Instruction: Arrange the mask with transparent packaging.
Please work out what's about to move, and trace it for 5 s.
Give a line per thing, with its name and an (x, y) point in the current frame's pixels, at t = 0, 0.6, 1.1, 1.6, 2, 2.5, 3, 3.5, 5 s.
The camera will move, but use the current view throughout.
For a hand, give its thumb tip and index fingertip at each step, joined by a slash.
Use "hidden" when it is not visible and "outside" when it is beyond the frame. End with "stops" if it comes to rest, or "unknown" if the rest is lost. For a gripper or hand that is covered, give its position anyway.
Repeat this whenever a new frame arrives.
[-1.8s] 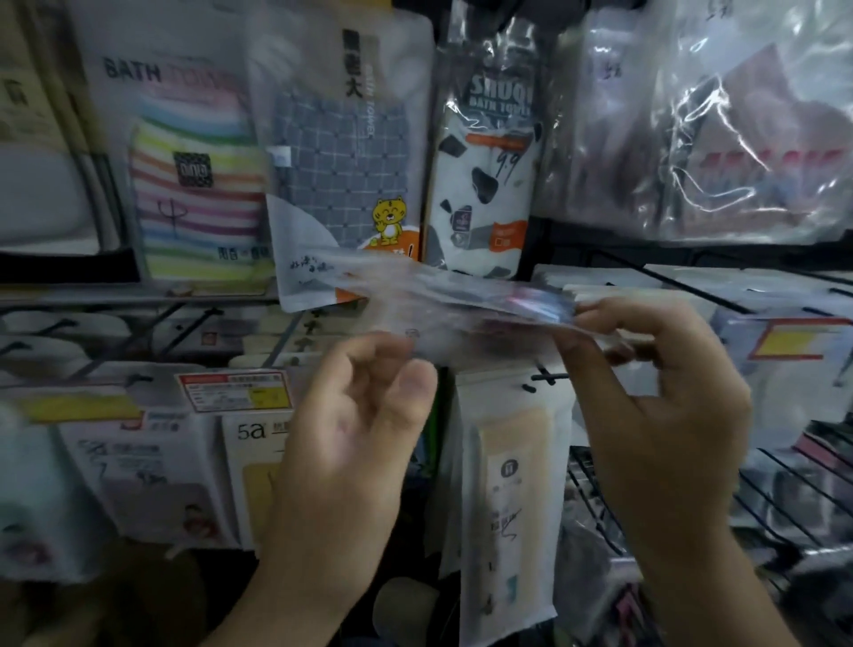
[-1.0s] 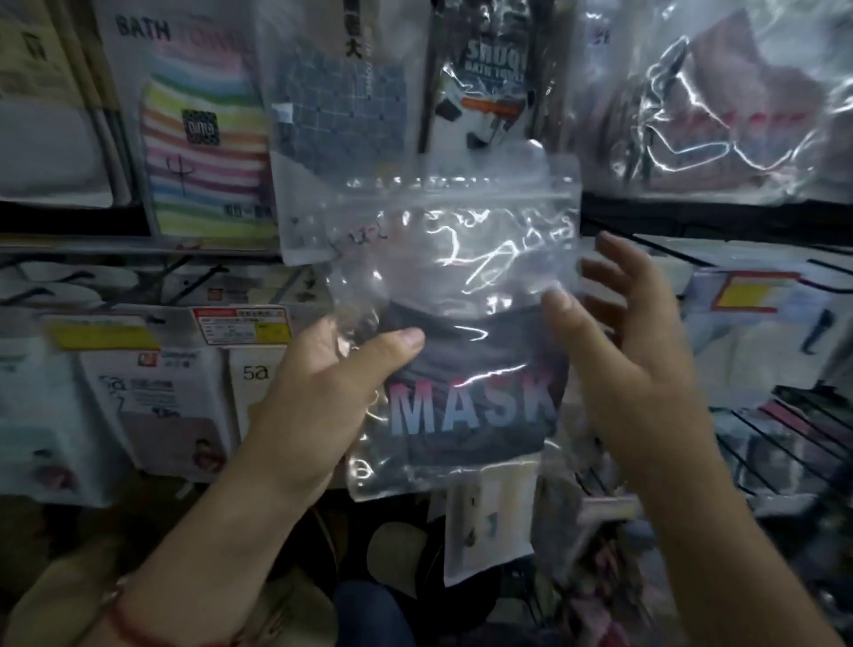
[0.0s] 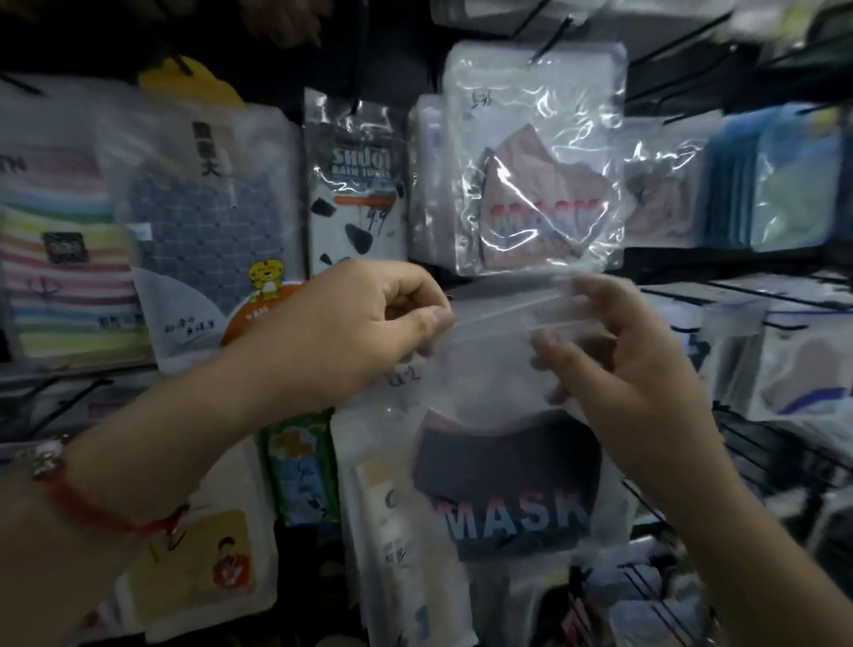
dark gray mask packs in clear bags: (504, 440) (609, 281) (581, 214) (559, 227) (560, 275) (568, 233) (536, 173) (521, 190) (538, 169)
pink mask packs in clear bags: hidden (381, 336) (381, 336) (381, 336) (381, 336) (381, 336) (381, 336) (381, 336) (377, 358)
left hand: (453, 314)/(454, 333) (557, 105)/(564, 115) (554, 30)/outside (538, 54)/(536, 36) (558, 166)/(549, 131) (597, 108)/(589, 89) (578, 30)/(575, 2) (548, 61)/(536, 43) (366, 375)/(364, 360)
right hand: (535, 335)/(552, 287) (662, 156)/(665, 85) (615, 99)/(593, 95) (594, 112)/(578, 105) (598, 151)/(585, 142) (618, 153)/(629, 99) (567, 143)/(579, 68) (551, 163)/(557, 93) (436, 384)/(432, 349)

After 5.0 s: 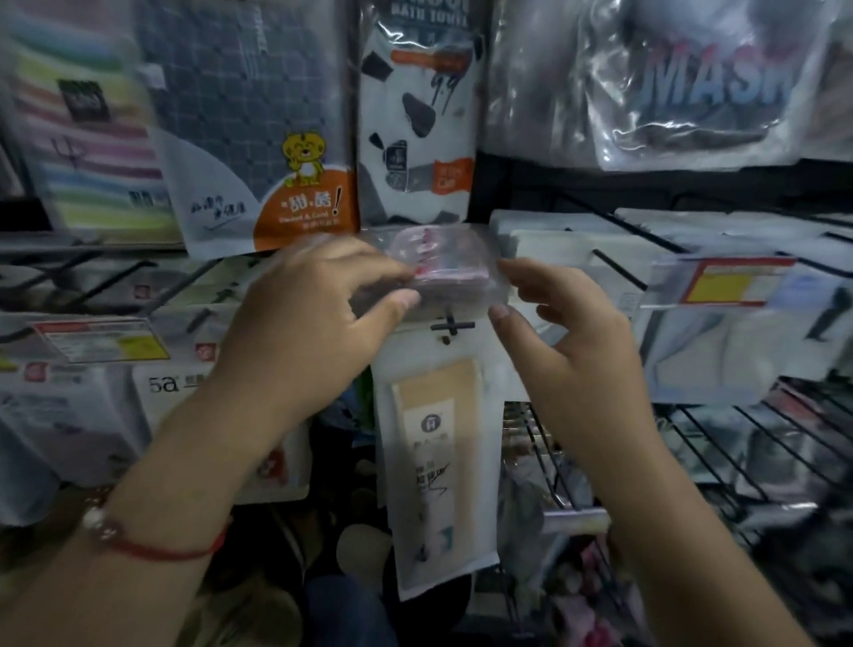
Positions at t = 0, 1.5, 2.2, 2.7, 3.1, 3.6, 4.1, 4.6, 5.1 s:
pink mask packs in clear bags: (426, 267) (289, 250) (439, 268) (589, 237) (732, 192) (821, 90) (779, 70) (747, 92) (753, 71)
left hand: (411, 285)/(411, 266) (297, 251)/(346, 264) (376, 293)/(399, 280) (511, 8)/(527, 49) outside outside outside outside outside
right hand: (498, 306)/(499, 261) (345, 360)/(346, 312) (514, 114)/(545, 23) (646, 104)/(678, 45) (815, 5)/outside outside outside outside outside

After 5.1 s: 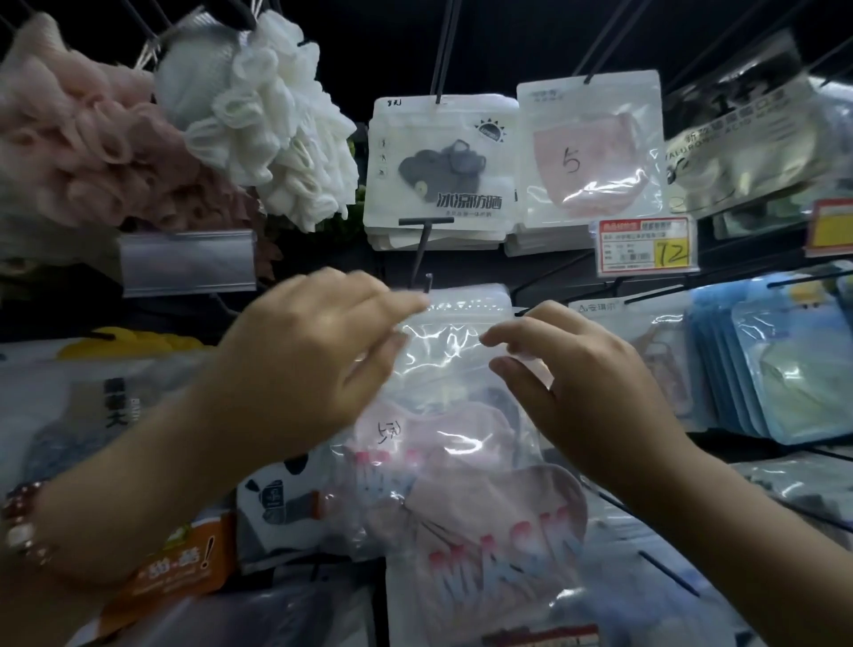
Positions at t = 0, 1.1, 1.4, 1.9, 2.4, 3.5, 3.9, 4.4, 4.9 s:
pink mask packs in clear bags: (467, 474) (431, 418) (427, 426) (420, 422) stops
dark gray and pink mask packs in clear bags: (260, 616) (260, 616) (260, 616) (260, 616) (260, 616) (288, 629) (246, 643) (160, 643) (168, 601)
left hand: (393, 328)/(414, 291) (409, 298)/(426, 248) (414, 303)/(427, 256) (328, 580)/(319, 494) outside/(227, 610) outside outside outside outside
right hand: (499, 362)/(487, 342) (488, 392)/(469, 337) (466, 401)/(452, 342) (438, 609)/(438, 523) outside/(299, 643) outside/(271, 645) outside outside outside

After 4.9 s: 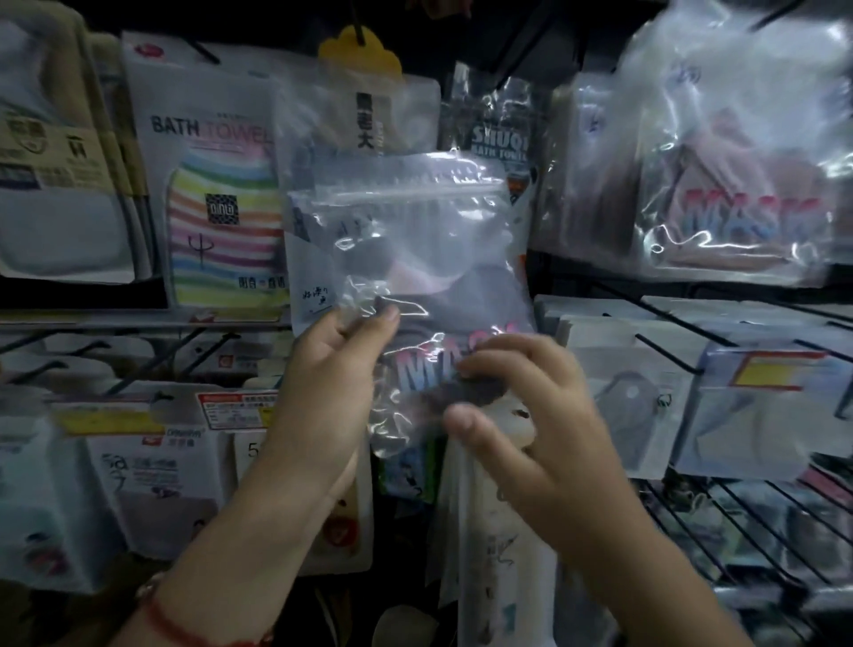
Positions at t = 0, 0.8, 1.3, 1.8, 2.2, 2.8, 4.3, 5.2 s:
dark gray and pink mask packs in clear bags: (420, 307) (609, 342) (740, 330) (850, 282) (807, 260) (754, 257) (759, 166) (729, 175)
left hand: (398, 307)/(410, 316) (535, 215)/(528, 162) (710, 182)/(706, 182) (835, 17)/outside outside (729, 23)/(747, 5) (800, 8)/outside (700, 137)/(690, 98)
right hand: (445, 410)/(450, 375) (682, 235)/(697, 190) (802, 215)/(835, 105) outside outside (841, 145)/(812, 115) (835, 147)/(830, 84) (759, 197)/(750, 149)

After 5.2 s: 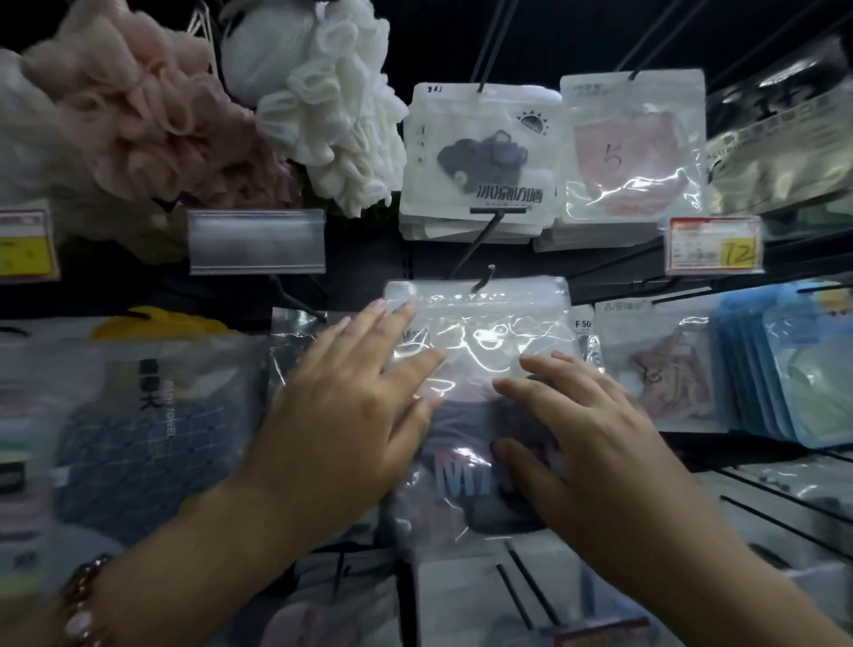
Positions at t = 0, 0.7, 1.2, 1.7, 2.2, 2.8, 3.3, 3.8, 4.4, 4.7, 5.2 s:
dark gray and pink mask packs in clear bags: (480, 420) (495, 403) (495, 403) (495, 403) (495, 403) (495, 403) (495, 403) (495, 403) hidden hidden hidden
pink mask in clear bag: (313, 623) (313, 623) outside outside outside outside outside (482, 535) (494, 404) (485, 416) (497, 503)
left hand: (428, 396)/(432, 350) outside/(313, 531) outside outside outside outside/(186, 641) outside/(173, 569) (405, 415)/(446, 368) (455, 286)/(479, 248) (446, 304)/(464, 271) outside/(484, 619)
right hand: (502, 449)/(498, 390) outside/(357, 557) outside outside outside outside/(331, 520) (371, 501)/(366, 491) (531, 384)/(525, 383) (534, 257)/(522, 257) (527, 277)/(507, 265) outside/(610, 551)

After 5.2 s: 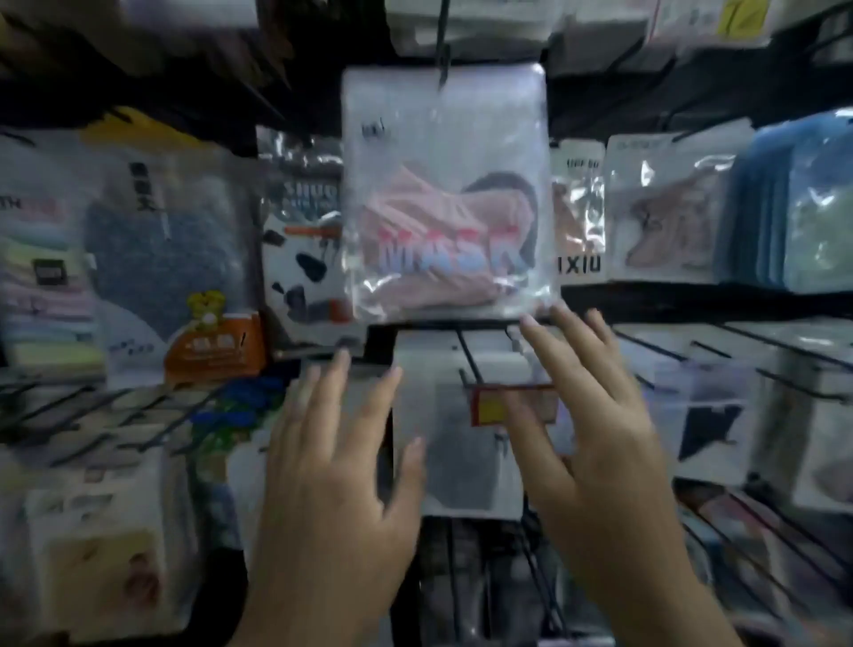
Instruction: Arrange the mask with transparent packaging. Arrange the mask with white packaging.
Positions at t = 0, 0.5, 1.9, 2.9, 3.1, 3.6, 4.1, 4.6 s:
gray mask packs in white packaging: (457, 440) (457, 440) (457, 440) (480, 461) (487, 491) (505, 575) outside outside
left hand: (430, 440)/(413, 368) outside/(361, 614) (542, 563)/(515, 493) (418, 473)/(417, 485) (428, 497)/(424, 501) (480, 598)/(485, 542) (570, 599)/(579, 597) outside/(851, 561)
right hand: (502, 396)/(516, 309) outside/(467, 602) (574, 580)/(560, 504) (538, 466)/(537, 458) (547, 489)/(548, 486) (576, 536)/(557, 514) (708, 628)/(704, 584) outside

